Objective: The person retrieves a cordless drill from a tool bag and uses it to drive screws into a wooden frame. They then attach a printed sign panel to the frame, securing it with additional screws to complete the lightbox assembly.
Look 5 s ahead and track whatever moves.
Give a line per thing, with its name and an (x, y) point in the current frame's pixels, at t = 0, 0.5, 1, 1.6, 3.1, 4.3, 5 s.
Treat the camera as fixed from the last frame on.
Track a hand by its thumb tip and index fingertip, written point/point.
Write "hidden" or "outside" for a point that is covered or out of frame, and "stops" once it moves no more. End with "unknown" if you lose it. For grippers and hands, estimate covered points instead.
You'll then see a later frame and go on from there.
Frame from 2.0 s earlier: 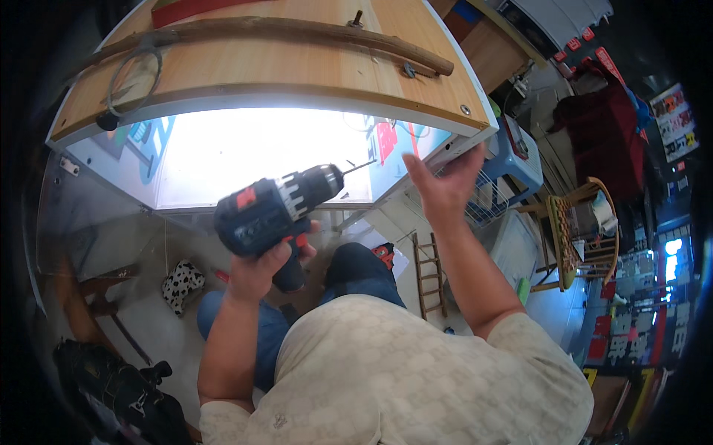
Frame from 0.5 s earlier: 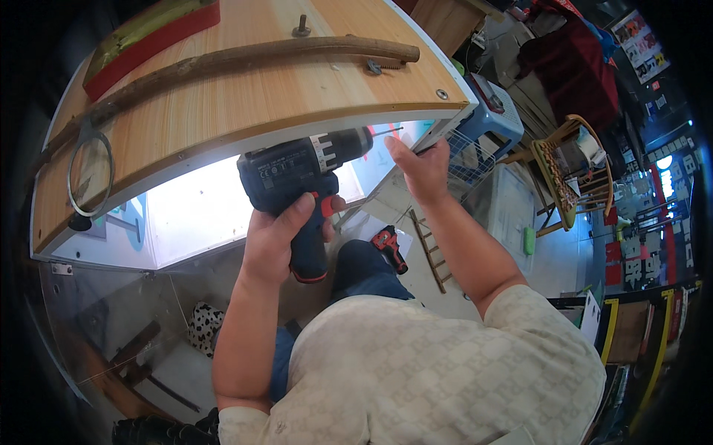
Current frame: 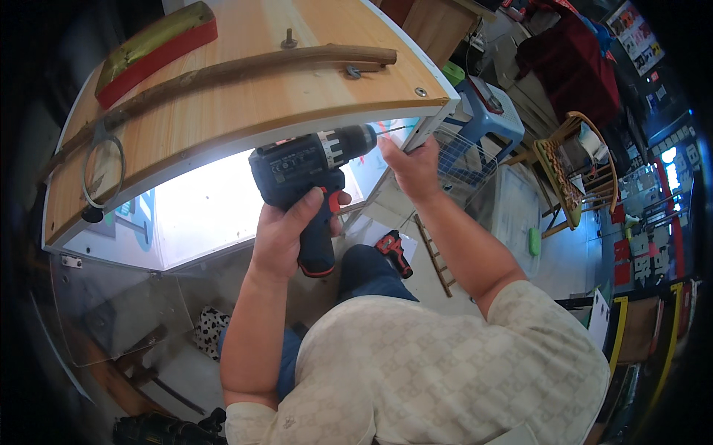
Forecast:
dark blue cordless drill: (305, 176) (311, 168) (317, 166) (319, 167) (321, 173) stops
left hand: (317, 191)/(325, 173) (318, 182)/(330, 170) (324, 179)/(337, 169) (329, 180)/(340, 171) (350, 197)/(348, 178) (344, 198)/(342, 180) (346, 204)/(345, 178)

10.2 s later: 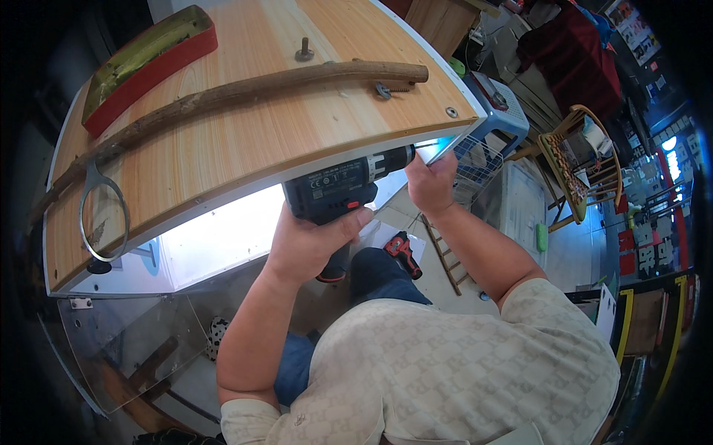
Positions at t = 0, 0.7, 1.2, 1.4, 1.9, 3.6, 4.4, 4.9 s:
dark blue cordless drill: (336, 191) (342, 190) (295, 227) (315, 240) (310, 248) (329, 235) (327, 238) (324, 239)
blue and teal printed sign panel: (391, 185) (392, 185) (393, 161) (394, 146) (392, 142) (391, 141) (385, 144) (383, 151)
left hand: (367, 217)/(359, 196) (368, 216)/(362, 192) (323, 254)/(317, 231) (337, 260)/(332, 248) (331, 266)/(327, 257) (349, 250)/(346, 241) (347, 252)/(346, 243) unknown
right hand: (405, 149)/(408, 135) (403, 152)/(408, 135) (408, 147)/(415, 129) (411, 146)/(419, 126) (401, 152)/(407, 138) (405, 151)/(409, 141) (396, 154)/(404, 132) (384, 155)/(393, 126)

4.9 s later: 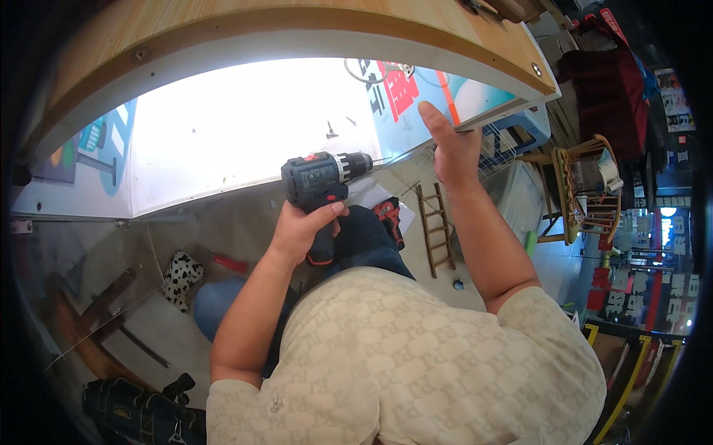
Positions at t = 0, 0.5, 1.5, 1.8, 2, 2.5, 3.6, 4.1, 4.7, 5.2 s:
dark blue cordless drill: (318, 185) (314, 185) (308, 184) (306, 181) (305, 178) (306, 175) (317, 176) stops
blue and teal printed sign panel: (418, 102) (415, 104) (417, 105) (416, 102) (414, 100) (413, 101) (415, 100) (426, 89) (423, 92) (424, 96)
right hand: (420, 106)/(435, 80) (416, 111)/(430, 92) (406, 116)/(414, 102) (400, 111)/(408, 102) (398, 106)/(406, 100) (404, 113)/(411, 101) (419, 112)/(424, 95) (434, 113)/(442, 94) (438, 114)/(442, 105) (437, 117)/(445, 100)

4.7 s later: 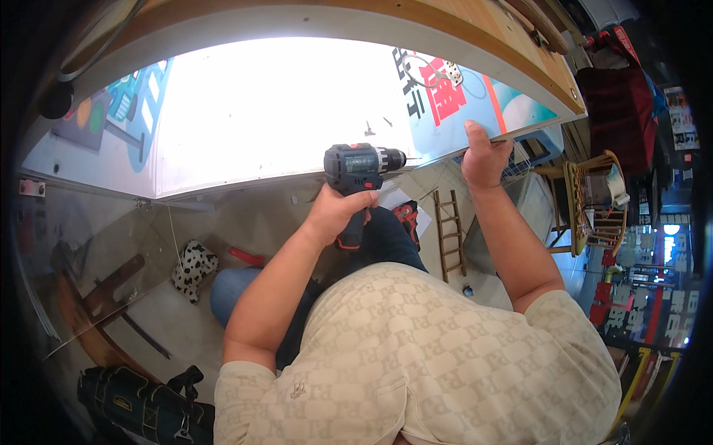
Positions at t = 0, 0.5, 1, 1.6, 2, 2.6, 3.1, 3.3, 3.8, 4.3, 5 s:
dark blue cordless drill: (358, 172) (357, 171) (356, 171) (356, 173) (356, 172) (355, 173) (357, 172) (356, 172) (346, 174) (312, 132) (355, 44)
blue and teal printed sign panel: (459, 100) (459, 104) (460, 108) (462, 110) (462, 110) (461, 113) (462, 112) (462, 112) (459, 119) (461, 110) (448, 74)
left hand: (376, 195)/(372, 191) (375, 194)/(372, 193) (375, 194)/(373, 192) (373, 195)/(371, 193) (373, 195)/(371, 193) (374, 197)/(372, 194) (374, 197)/(371, 194) (374, 197)/(373, 193) (363, 197)/(363, 191) (337, 145)/(338, 140) (375, 45)/(378, 49)
right hand: (471, 122)/(475, 114) (470, 125)/(477, 110) (469, 128)/(474, 114) (473, 127)/(476, 117) (473, 127)/(474, 120) (473, 127)/(475, 120) (472, 127)/(475, 118) (470, 128)/(476, 116) (471, 128)/(477, 113) (474, 130)/(477, 115) (484, 134)/(491, 111)

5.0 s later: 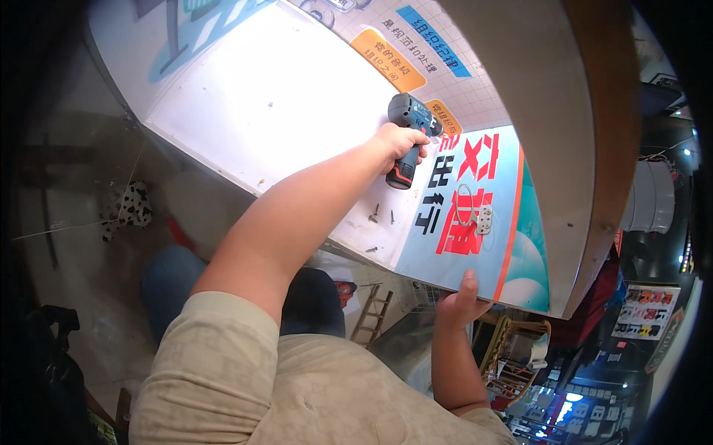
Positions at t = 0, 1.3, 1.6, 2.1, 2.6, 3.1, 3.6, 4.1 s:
dark blue cordless drill: (411, 125) (346, 168) (318, 189) (304, 191) (282, 198) (251, 189) (234, 185) (319, 204)
blue and teal printed sign panel: (474, 211) (463, 232) (459, 230) (459, 232) (450, 228) (427, 216) (422, 281) (417, 338)
left hand: (427, 139)/(425, 142) (370, 184)/(367, 180) (339, 201)/(338, 196) (319, 215)/(320, 209) (298, 216)/(303, 214) (267, 205)/(277, 202) (249, 199)/(262, 196) (325, 222)/(330, 223)
right hand: (467, 275)/(484, 259) (418, 280)/(444, 272) (443, 261)/(443, 270) (443, 261)/(439, 270) (450, 256)/(445, 258) (429, 240)/(409, 249) (385, 329)/(377, 323) (364, 403)/(378, 389)

